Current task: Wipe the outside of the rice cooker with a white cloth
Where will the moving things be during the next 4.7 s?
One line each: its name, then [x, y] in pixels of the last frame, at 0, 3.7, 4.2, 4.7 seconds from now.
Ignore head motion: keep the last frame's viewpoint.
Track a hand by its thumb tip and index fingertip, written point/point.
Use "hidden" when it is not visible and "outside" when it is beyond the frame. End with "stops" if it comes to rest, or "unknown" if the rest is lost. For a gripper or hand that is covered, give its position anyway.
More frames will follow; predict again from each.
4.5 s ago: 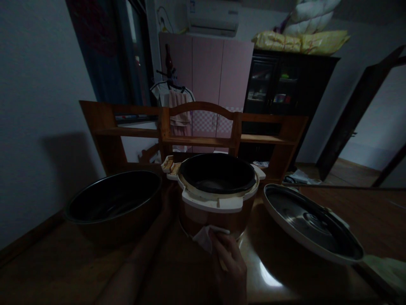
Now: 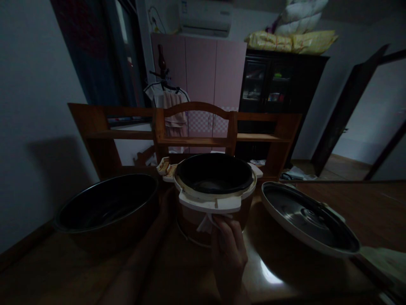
white cloth: [209, 223] [239, 224] [209, 223] [207, 231]
right hand: [219, 226]/[212, 219] [239, 224]/[240, 211] [215, 234]/[207, 218] [216, 242]/[208, 224]

